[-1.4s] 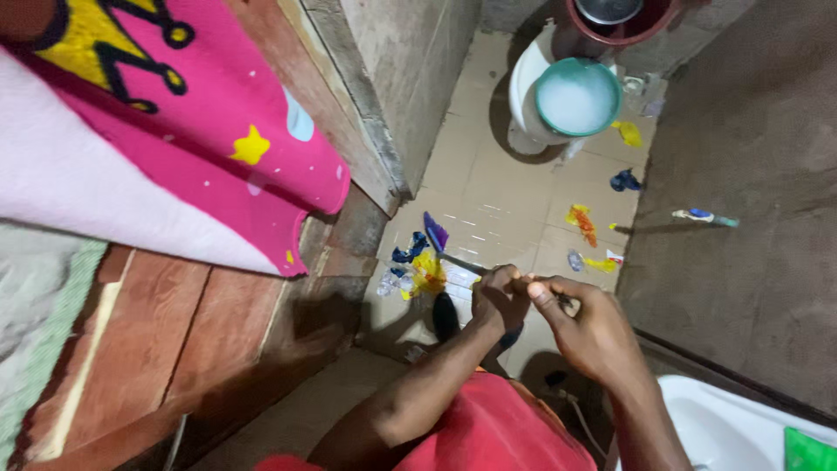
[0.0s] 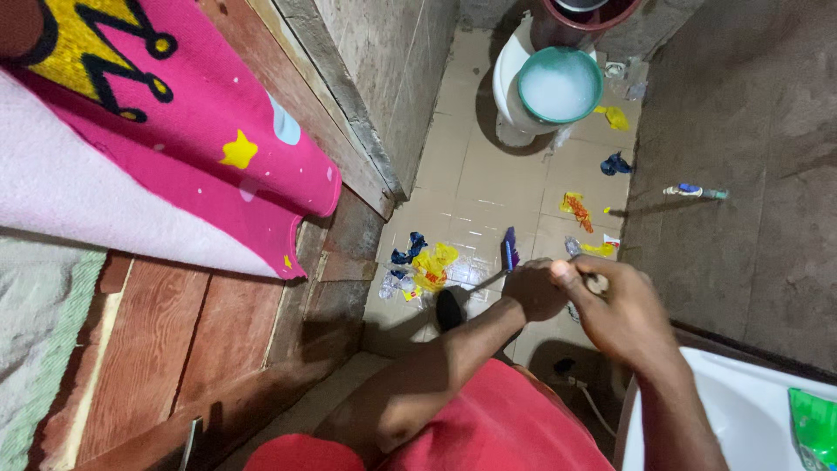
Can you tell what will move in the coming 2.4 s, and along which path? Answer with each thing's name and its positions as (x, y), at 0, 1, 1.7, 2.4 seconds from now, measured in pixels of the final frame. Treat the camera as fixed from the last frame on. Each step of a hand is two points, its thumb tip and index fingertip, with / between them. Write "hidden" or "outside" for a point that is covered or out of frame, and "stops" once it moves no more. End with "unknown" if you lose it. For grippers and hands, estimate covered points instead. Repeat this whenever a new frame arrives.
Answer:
broom with purple-blue bristles: (515, 266) (512, 210) (550, 210) (707, 147)
left hand: (572, 281)/(567, 275) (503, 221)/(486, 208) (452, 150)/(474, 171) (556, 78)/(570, 108)
right hand: (553, 267)/(564, 278) (527, 227)/(535, 228) (599, 210)/(587, 219) (774, 152)/(746, 170)

